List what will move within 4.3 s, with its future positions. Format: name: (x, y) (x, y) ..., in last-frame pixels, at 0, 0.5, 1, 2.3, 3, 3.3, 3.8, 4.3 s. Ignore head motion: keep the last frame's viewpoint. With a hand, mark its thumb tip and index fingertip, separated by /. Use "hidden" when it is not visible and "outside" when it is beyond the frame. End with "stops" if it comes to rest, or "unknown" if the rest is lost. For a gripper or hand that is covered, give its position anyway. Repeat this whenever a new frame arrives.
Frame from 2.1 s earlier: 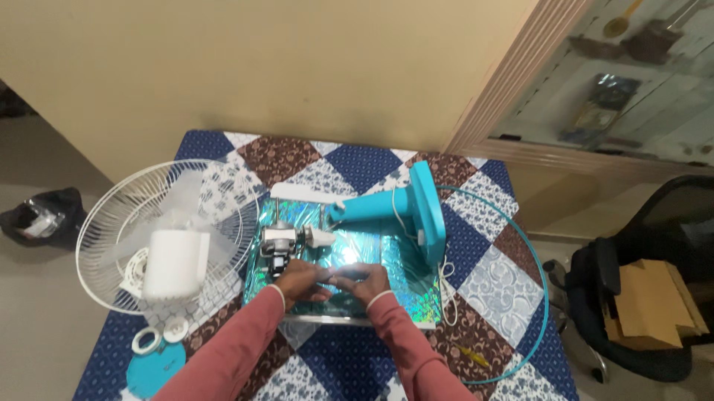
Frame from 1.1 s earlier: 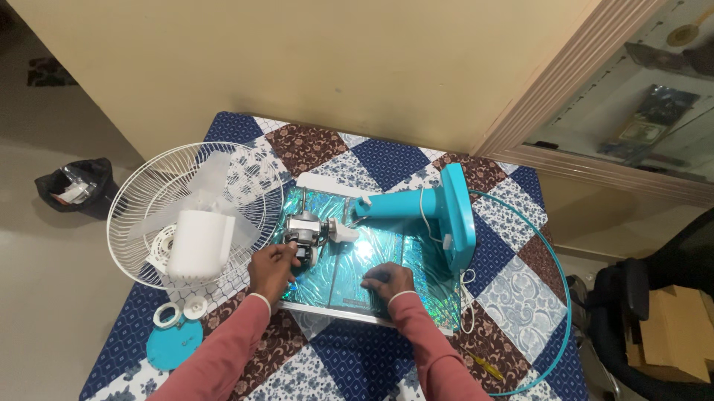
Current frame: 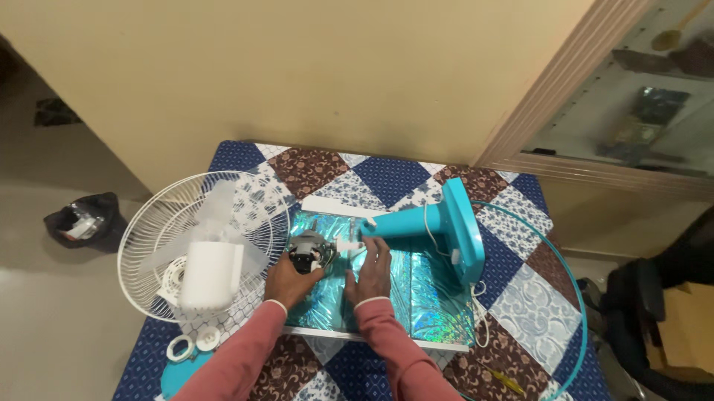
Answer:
metal fan motor with white bracket: (310, 252) (310, 249) (308, 249) (304, 240) (307, 237) (302, 236) stops
left hand: (322, 272)/(300, 262) (322, 269)/(315, 273) (319, 259)/(313, 270) (314, 261)/(309, 261) (314, 256)/(311, 261) (310, 253)/(307, 260) stops
right hand: (349, 274)/(362, 240) (345, 263)/(347, 250) (343, 266)/(350, 252) (352, 250)/(352, 240) (342, 259)/(365, 227) (343, 254)/(352, 232) (335, 257)/(332, 216) (327, 264)/(328, 220)

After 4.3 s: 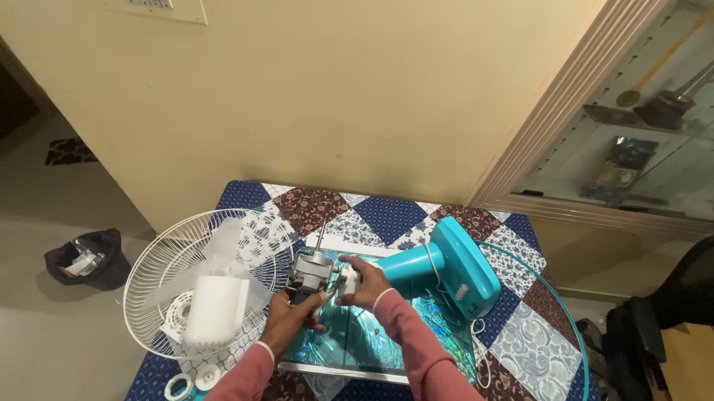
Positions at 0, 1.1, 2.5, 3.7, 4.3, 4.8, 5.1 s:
metal fan motor with white bracket: (317, 272) (318, 275) (319, 273) (310, 278) (305, 284) stops
teal fan base with stand: (448, 264) (447, 266) (456, 269) (457, 277) (437, 274) (410, 271) (418, 269)
right hand: (339, 305)/(340, 260) (354, 304)/(349, 268) (406, 281)/(396, 248) (403, 295)/(392, 260) (491, 245)/(491, 230) (435, 288)/(432, 270) (446, 291)/(447, 271)

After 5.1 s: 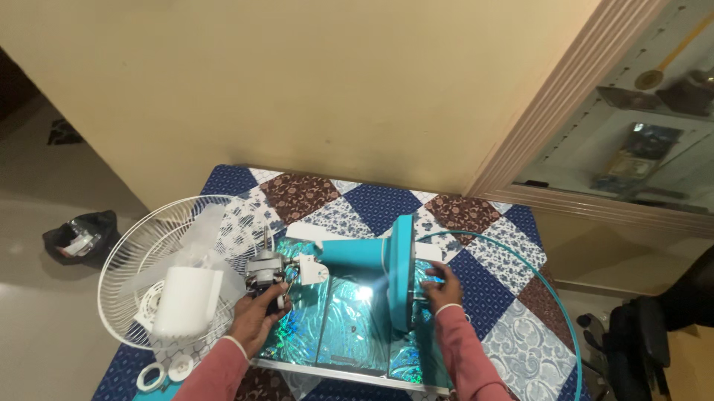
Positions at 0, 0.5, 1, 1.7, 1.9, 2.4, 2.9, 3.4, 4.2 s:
metal fan motor with white bracket: (269, 271) (267, 271) (268, 272) (270, 272) (272, 273) (268, 277) (263, 278) (268, 291) (280, 291)
teal fan base with stand: (386, 263) (389, 269) (389, 269) (389, 269) (389, 269) (389, 269) (389, 269) (394, 263) (412, 267)
white power cord: (382, 256) (388, 265) (404, 267) (406, 311) (404, 308) (460, 268) (455, 297) stops
left hand: (283, 288)/(279, 287) (281, 288)/(279, 286) (283, 288)/(281, 287) (284, 288)/(281, 285) (286, 290)/(281, 287) (280, 293)/(279, 292) (276, 295)/(274, 294) (274, 311)/(270, 306) (287, 307)/(286, 307)
right hand: (426, 284)/(429, 263) (418, 309)/(421, 300) (434, 322)/(437, 301) (421, 335)/(423, 333) (412, 319)/(419, 321) (495, 218)/(510, 201) (337, 291)/(336, 272) (328, 283)/(331, 243) (351, 294)/(341, 265)

